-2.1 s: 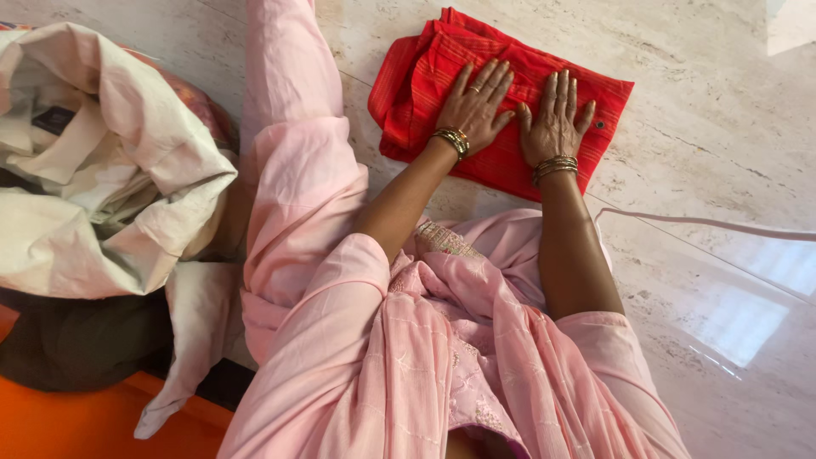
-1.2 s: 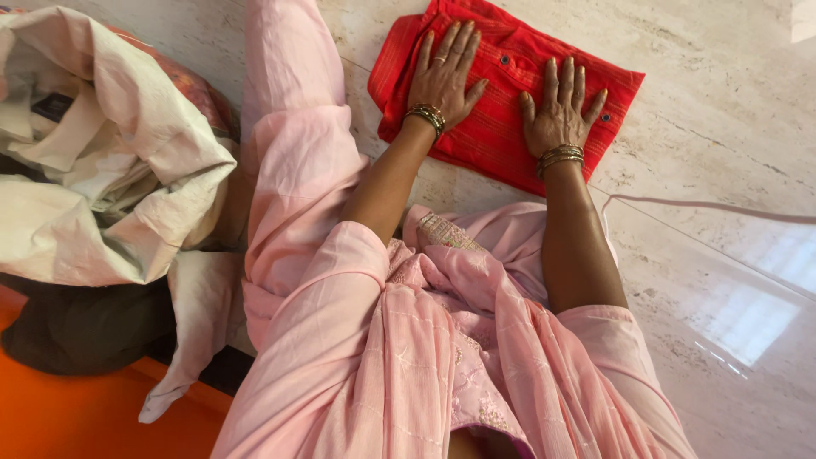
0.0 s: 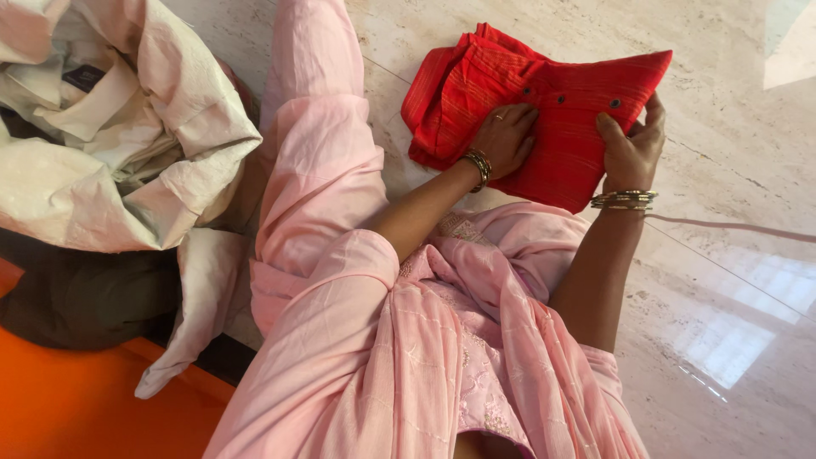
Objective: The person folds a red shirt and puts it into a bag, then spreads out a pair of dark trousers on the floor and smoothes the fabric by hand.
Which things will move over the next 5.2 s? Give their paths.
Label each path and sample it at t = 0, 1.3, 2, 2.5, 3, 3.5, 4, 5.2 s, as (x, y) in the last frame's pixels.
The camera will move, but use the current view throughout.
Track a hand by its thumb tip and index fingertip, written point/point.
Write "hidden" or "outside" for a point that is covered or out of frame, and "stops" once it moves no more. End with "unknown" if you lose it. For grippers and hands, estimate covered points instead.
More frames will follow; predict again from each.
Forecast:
left hand: (532, 137)/(535, 108) (540, 145)/(545, 101) (538, 133)/(545, 89) (491, 23)/(485, 37) (501, 40)/(480, 38) (496, 29)/(484, 34) (504, 42)/(493, 41) (493, 49)/(489, 13)
right hand: (602, 118)/(642, 87) (567, 130)/(596, 97) (548, 137)/(583, 101) (571, 128)/(617, 103) stops

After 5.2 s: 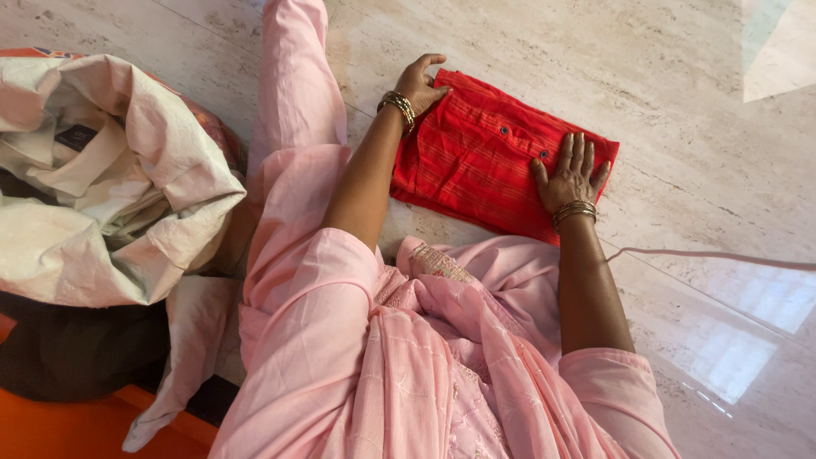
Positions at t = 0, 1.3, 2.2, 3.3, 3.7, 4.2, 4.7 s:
red shirt: (500, 153) (497, 153) (491, 146) (464, 140) (439, 132) (461, 159) (470, 159)
left hand: (456, 86)/(449, 54) (474, 157)/(460, 113) (528, 148)/(512, 119) (424, 114)/(444, 131) (410, 109)/(406, 93) (440, 145)/(443, 115) (458, 149)/(443, 111)
right hand: (532, 161)/(572, 133) (529, 156)/(569, 129) (565, 181)/(571, 173) (423, 185)/(442, 138) (439, 184)/(423, 179) (486, 171)/(475, 167) (466, 141)/(497, 112)

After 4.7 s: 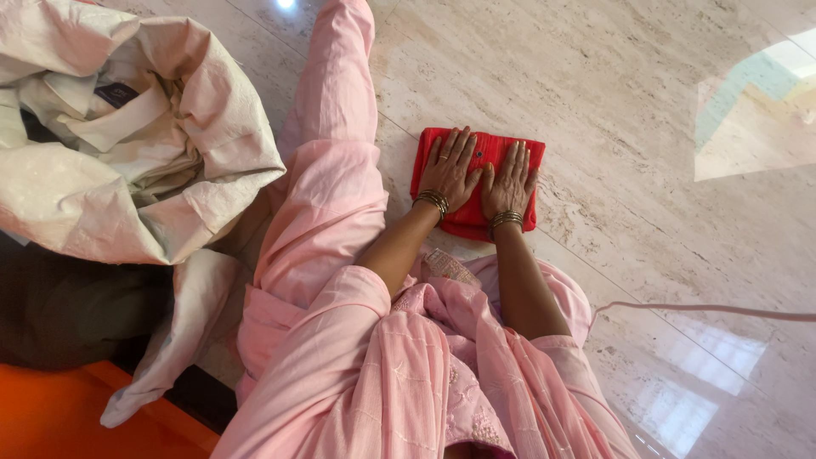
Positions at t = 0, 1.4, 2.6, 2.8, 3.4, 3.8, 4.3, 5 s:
red shirt: (478, 181) (478, 181) (478, 181) (478, 181) (478, 181) (478, 181) (478, 181) (506, 182)
left hand: (480, 170)/(471, 134) (478, 167)/(470, 131) (470, 192)/(447, 150) (476, 178)/(457, 137) (469, 156)/(456, 118) (469, 144)/(453, 113) (495, 162)/(490, 129) (464, 142)/(429, 108)
right hand: (487, 164)/(518, 142) (505, 163)/(534, 150) (489, 204)/(541, 191) (523, 183)/(565, 177) (515, 166)/(547, 154) (534, 161)/(560, 157) (513, 158)/(542, 144) (537, 174)/(555, 156)

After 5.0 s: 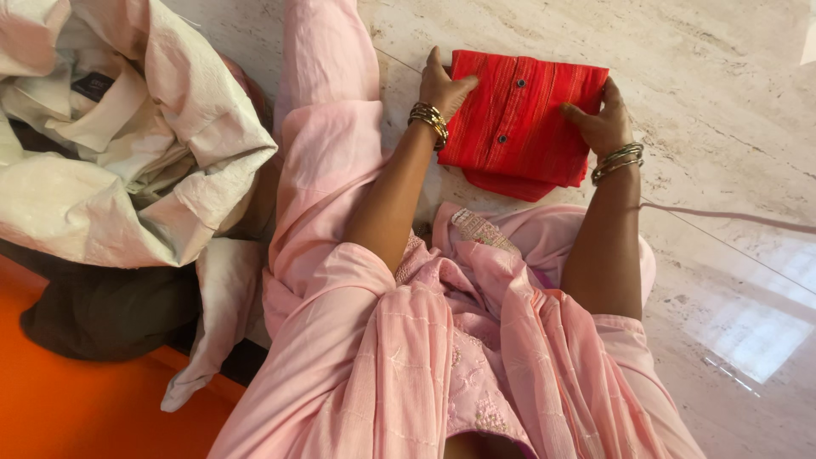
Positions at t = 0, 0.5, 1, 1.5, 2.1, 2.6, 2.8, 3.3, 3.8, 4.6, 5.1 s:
red shirt: (523, 122) (569, 53) (535, 68) (518, 110) stops
left hand: (475, 80)/(431, 44) (485, 53)/(488, 54) (454, 99)/(458, 101) (500, 96)/(487, 51) (511, 76)/(491, 28) (517, 107)/(506, 59) (511, 118)/(499, 71) (508, 122)/(486, 73) (480, 102)/(448, 67) (474, 90)/(447, 53) (512, 110)/(498, 61)
right hand: (564, 106)/(587, 80) (613, 86)/(616, 92) (594, 123)/(571, 111) (547, 81)/(576, 49) (571, 75)/(613, 52) (525, 93)/(566, 65) (518, 103)/(556, 76) (517, 104)/(558, 77) (554, 97)/(596, 90) (551, 89)/(593, 76) (523, 91)/(562, 63)

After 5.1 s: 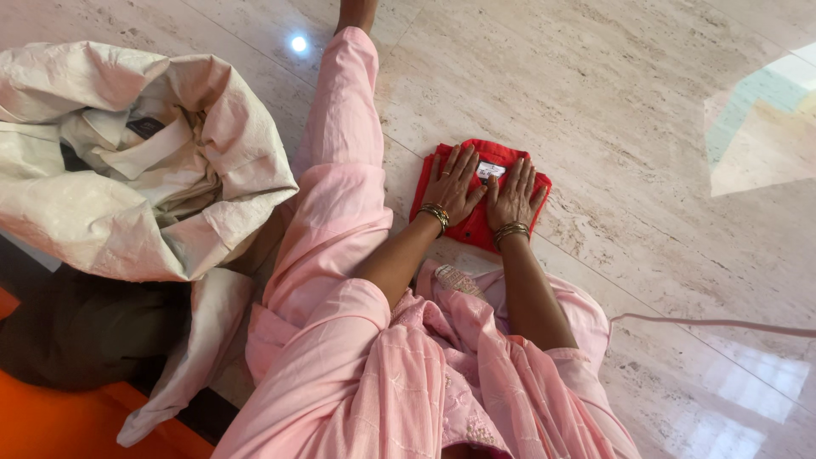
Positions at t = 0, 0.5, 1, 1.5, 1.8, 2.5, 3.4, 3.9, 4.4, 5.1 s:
red shirt: (482, 196) (482, 196) (482, 196) (482, 193) (479, 191) (381, 134) (66, 170) (92, 145) (70, 173) (40, 146)
left hand: (485, 190)/(474, 151) (467, 154)/(442, 127) (489, 175)/(477, 138) (445, 174)/(429, 149) (444, 173)/(424, 158) (337, 91)/(306, 54) (28, 179)/(8, 161) (60, 154)/(71, 138) (50, 181)/(37, 166) (35, 169)/outside
right hand: (493, 176)/(525, 157) (539, 166)/(574, 161) (503, 165)/(536, 149) (519, 180)/(557, 178) (513, 178)/(542, 177) (459, 90)/(463, 65) (153, 110)/(129, 45) (176, 77)/(135, 15) (155, 123)/(88, 79) (155, 129)/(96, 79)

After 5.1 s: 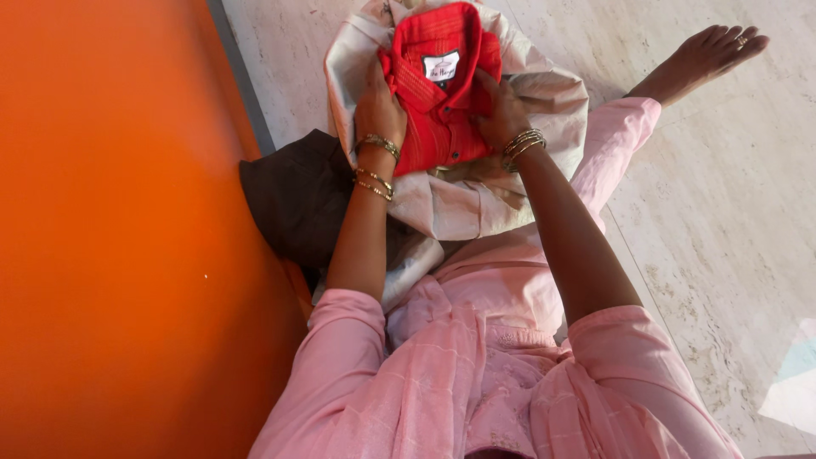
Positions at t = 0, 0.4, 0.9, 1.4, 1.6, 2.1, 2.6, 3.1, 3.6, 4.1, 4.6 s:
red shirt: (441, 94) (430, 87) (427, 102) (410, 80) (411, 67) (539, 146) stops
dark trousers: (298, 199) (298, 199) (298, 199) (298, 199) (298, 199) (298, 199) (313, 174) (503, 223) (706, 309) (671, 301) (764, 374)
left hand: (390, 91)/(374, 51) (462, 137)/(441, 60) (459, 147)/(425, 84) (466, 130)/(453, 69) (456, 93)/(466, 48) unknown
right hand: (472, 121)/(477, 67) (479, 110)/(479, 74) (554, 12)/outside (521, 27)/outside (509, 55)/(514, 14) (568, 164)/(570, 147) (582, 227)/(585, 210) (669, 302)/(678, 293) (745, 374)/(755, 378) (716, 358)/(717, 365) outside

